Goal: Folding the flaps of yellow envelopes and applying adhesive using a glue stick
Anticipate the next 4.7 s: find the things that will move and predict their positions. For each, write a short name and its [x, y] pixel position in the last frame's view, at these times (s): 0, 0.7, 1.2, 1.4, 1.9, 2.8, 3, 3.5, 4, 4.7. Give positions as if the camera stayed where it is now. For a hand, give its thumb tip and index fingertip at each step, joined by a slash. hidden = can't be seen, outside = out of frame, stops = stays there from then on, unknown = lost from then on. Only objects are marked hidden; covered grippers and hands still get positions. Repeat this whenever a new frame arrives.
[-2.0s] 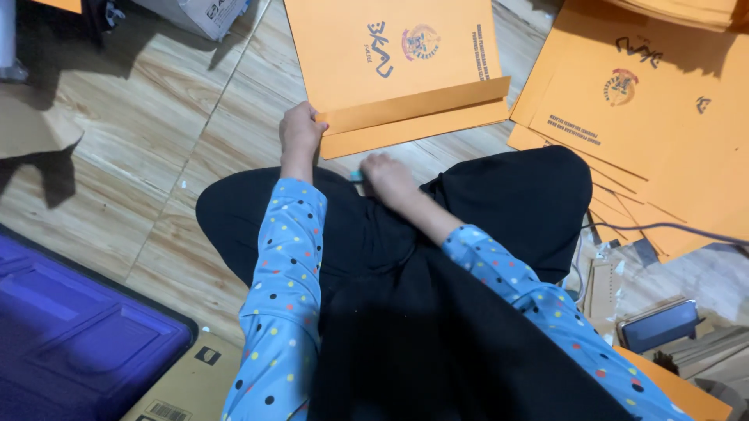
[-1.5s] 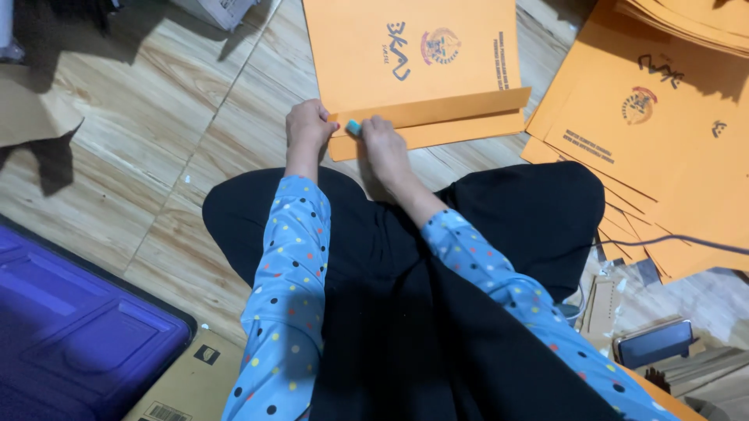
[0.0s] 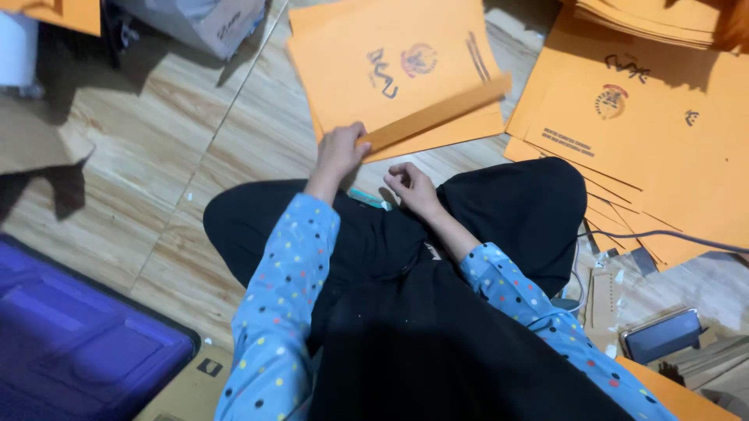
yellow printed envelope: [398, 70] [372, 31] hidden hidden hidden hidden hidden hidden hidden hidden
yellow printed envelope: [439, 132] [439, 132] [439, 132] [439, 132] [396, 72] [397, 73] [396, 75] [397, 69] [396, 61] [392, 55]
left hand: [369, 143]/[362, 137] [348, 122]/[343, 102] [393, 152]/[385, 122] [385, 159]/[385, 138] [382, 155]/[379, 148] [381, 163]/[379, 144] [381, 161]/[378, 144] [379, 141]/[381, 141] [376, 129]/[376, 128] [331, 141]/[317, 118]
right hand: [383, 182]/[388, 172] [452, 129]/[467, 105] outside [407, 73]/[406, 65] [430, 142]/[434, 132] [437, 143]/[444, 136] [439, 139]/[443, 138] [432, 133]/[430, 129] [419, 119]/[421, 119] [478, 101]/[481, 81]

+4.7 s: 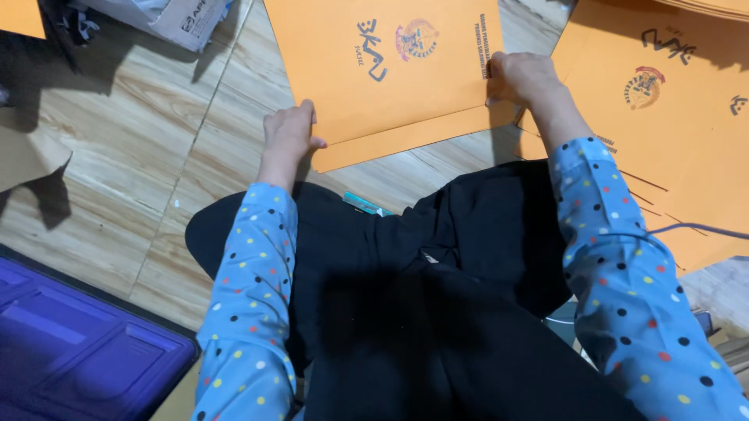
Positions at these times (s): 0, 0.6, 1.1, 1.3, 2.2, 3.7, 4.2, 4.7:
teal glue stick: [363, 203] [349, 193] [335, 134] [423, 100] [361, 200] stops
yellow printed envelope: hidden hidden hidden hidden [433, 129] [390, 56] [388, 52] [389, 36]
left hand: [325, 146]/[309, 121] [317, 138]/[309, 133] [316, 138]/[308, 133] [315, 138]/[306, 134] [358, 140]/[348, 130] [385, 149]/[378, 122] [370, 128]/[371, 131] [369, 123]/[358, 96]
right hand: [488, 100]/[493, 75] [359, 199]/[359, 191] [344, 151]/[347, 135] [422, 113]/[431, 106] [366, 183]/[374, 183] [430, 141]/[427, 108] [422, 120]/[423, 118] [421, 106]/[422, 78]

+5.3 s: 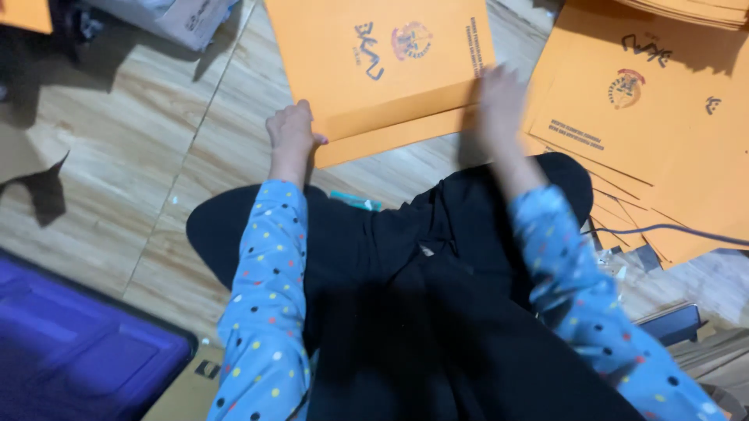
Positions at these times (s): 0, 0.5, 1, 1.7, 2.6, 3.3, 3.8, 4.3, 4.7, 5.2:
teal glue stick: [355, 201] [356, 179] [397, 106] hidden [359, 216] stops
yellow printed envelope: hidden hidden hidden hidden [309, 101] [309, 101] [391, 72] stops
left hand: [326, 143]/[308, 119] [317, 136]/[310, 126] [316, 137]/[306, 120] [316, 130]/[315, 120] [408, 178]/[403, 148] [387, 154]/[384, 126] [391, 152]/[381, 130] [394, 152]/[380, 130] [392, 151]/[380, 131] [384, 146]/[367, 130]
right hand: [481, 96]/[482, 88] [371, 186]/[367, 173] [411, 121]/[415, 121] [316, 191]/[312, 184] [460, 166]/[469, 147] [425, 105]/[430, 93] [423, 142]/[429, 119] [424, 137]/[424, 119] [423, 139]/[424, 119] [427, 131]/[429, 115]

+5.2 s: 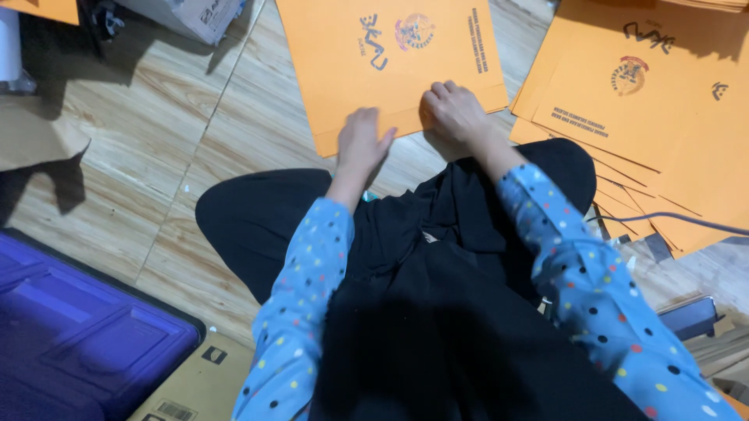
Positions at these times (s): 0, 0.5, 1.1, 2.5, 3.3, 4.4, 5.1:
yellow printed envelope: [392, 49] [399, 48] [398, 47] [400, 45] [395, 22] [396, 33] [391, 18]
left hand: [389, 132]/[372, 117] [327, 139]/[312, 127] [322, 143]/[315, 129] [313, 121]/[318, 121] [328, 116]/[330, 101] [324, 140]/[319, 133] [323, 97]/[341, 63]
right hand: [432, 119]/[433, 103] [519, 97]/[510, 83] [514, 90]/[507, 79] [510, 88]/[507, 79] [454, 89]/[467, 65] [466, 86]/[502, 69] [431, 81]/[453, 47]

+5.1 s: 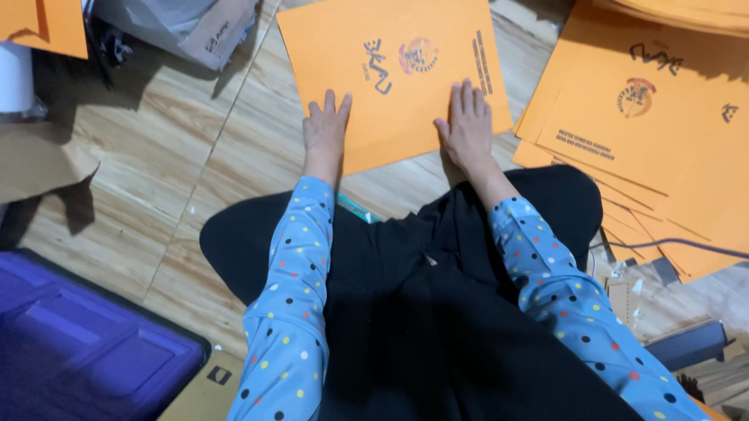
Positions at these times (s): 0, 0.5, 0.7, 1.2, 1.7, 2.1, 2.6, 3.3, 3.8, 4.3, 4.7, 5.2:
yellow printed envelope: [396, 76] [393, 63] [391, 54] [390, 56] [391, 58] [387, 56] [388, 62] [394, 72] [397, 74] [396, 77] [394, 75] [393, 64]
left hand: [329, 130]/[346, 97] [331, 118]/[349, 85] [328, 117]/[348, 81] [328, 115]/[339, 96] [329, 118]/[336, 106] [326, 120]/[346, 84] [324, 121]/[347, 85] [348, 133]/[366, 104] [383, 162]/[372, 134] [371, 150]/[372, 142] [369, 145]/[371, 152] [365, 138]/[362, 135]
right hand: [435, 118]/[458, 85] [383, 26]/outside [362, 12]/outside [305, 30]/outside [289, 39]/[277, 9] outside outside [511, 114]/[511, 104] [512, 122]/[512, 117] [463, 125]/[468, 114] [413, 144]/[415, 138] [418, 119]/[419, 123]

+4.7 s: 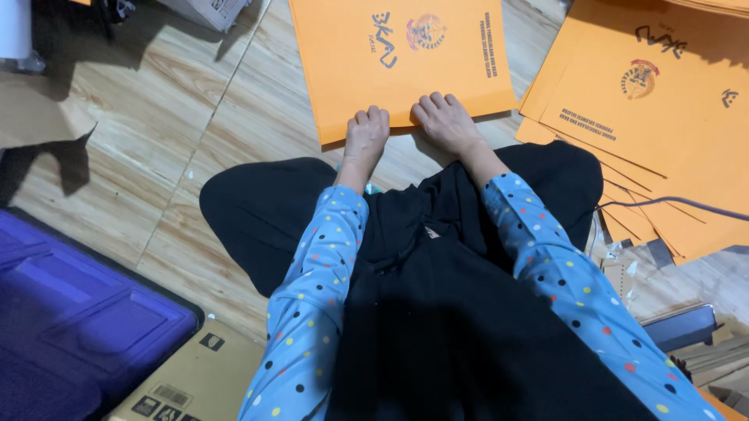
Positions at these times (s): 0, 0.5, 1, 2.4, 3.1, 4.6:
teal glue stick: [372, 189] [372, 189] [372, 189] [372, 189] [372, 189] [438, 22]
yellow printed envelope: [404, 44] [403, 36] [402, 36] [392, 71] [352, 33] [352, 29]
left hand: [375, 116]/[377, 124] [371, 112]/[368, 108] [342, 123]/[324, 100] [410, 137]/[404, 133] [369, 117]/[360, 105] [337, 106]/[375, 78]
right hand: [419, 117]/[422, 111] [425, 93]/[425, 97] [460, 99]/[476, 70] [401, 153]/[401, 158] [372, 167]/[377, 157] [445, 39]/[450, 33]

